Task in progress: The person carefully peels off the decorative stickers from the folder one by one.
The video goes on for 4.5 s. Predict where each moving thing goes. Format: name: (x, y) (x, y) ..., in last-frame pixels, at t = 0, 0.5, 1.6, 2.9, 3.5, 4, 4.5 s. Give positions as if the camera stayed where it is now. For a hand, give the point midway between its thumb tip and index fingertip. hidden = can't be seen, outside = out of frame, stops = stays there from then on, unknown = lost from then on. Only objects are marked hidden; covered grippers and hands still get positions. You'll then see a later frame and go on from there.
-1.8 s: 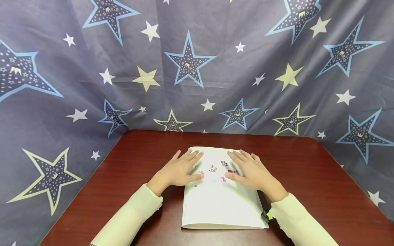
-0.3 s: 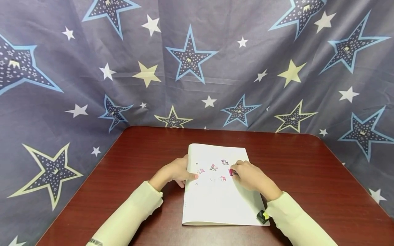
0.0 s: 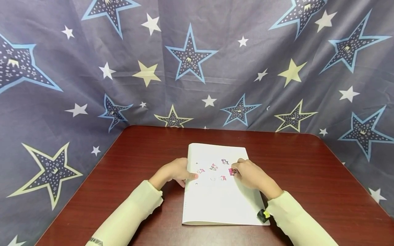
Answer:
dark pink rectangular sticker: (233, 172) (233, 172) (234, 171) (265, 165) (267, 166) stops
right hand: (231, 173) (231, 172) (233, 169) (261, 164) (256, 160) (230, 168) (219, 179)

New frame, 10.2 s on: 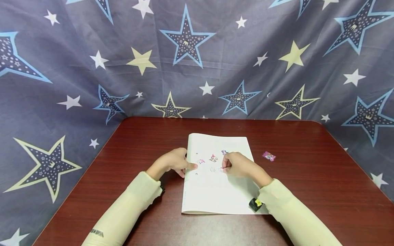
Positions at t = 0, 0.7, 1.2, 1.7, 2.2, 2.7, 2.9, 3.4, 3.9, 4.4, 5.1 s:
small pink and white cartoon sticker: (223, 169) (223, 169) (223, 170) (223, 170) (222, 169) (222, 168) (224, 167) (243, 158) (262, 161) stops
right hand: (220, 168) (219, 168) (220, 167) (220, 168) (220, 167) (222, 166) (223, 164) (239, 156) (259, 158) (256, 162) (248, 155)

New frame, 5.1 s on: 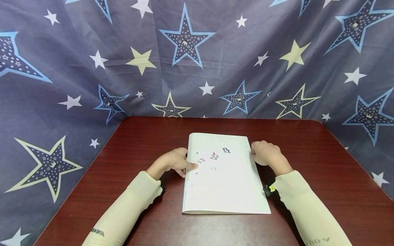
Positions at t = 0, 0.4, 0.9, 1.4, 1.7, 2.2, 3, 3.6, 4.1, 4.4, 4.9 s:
right hand: (248, 155) (225, 160) (213, 167) (209, 165) (208, 165) (210, 168) (211, 168) (211, 168) (211, 168) (210, 168) (208, 166)

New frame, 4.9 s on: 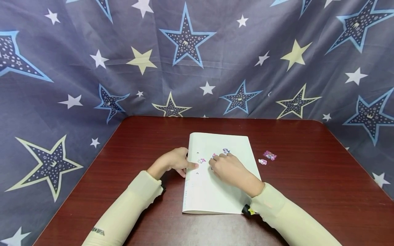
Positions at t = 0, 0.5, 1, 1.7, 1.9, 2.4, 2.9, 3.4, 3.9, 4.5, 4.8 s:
small pale white sticker: hidden hidden hidden hidden hidden (218, 160) (247, 147) (259, 150) hidden hidden hidden
right hand: (208, 166) (209, 167) (209, 167) (210, 168) (210, 167) (217, 160) (245, 146) (255, 147) (252, 152) (247, 152) (232, 153)

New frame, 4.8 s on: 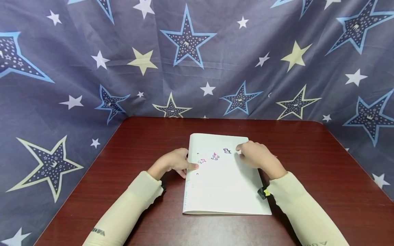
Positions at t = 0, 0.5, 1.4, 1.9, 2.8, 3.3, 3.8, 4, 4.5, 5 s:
right hand: (233, 153) (214, 159) (197, 160) (199, 160) (200, 161) (205, 160) (208, 160) (207, 160) (202, 161) (203, 159)

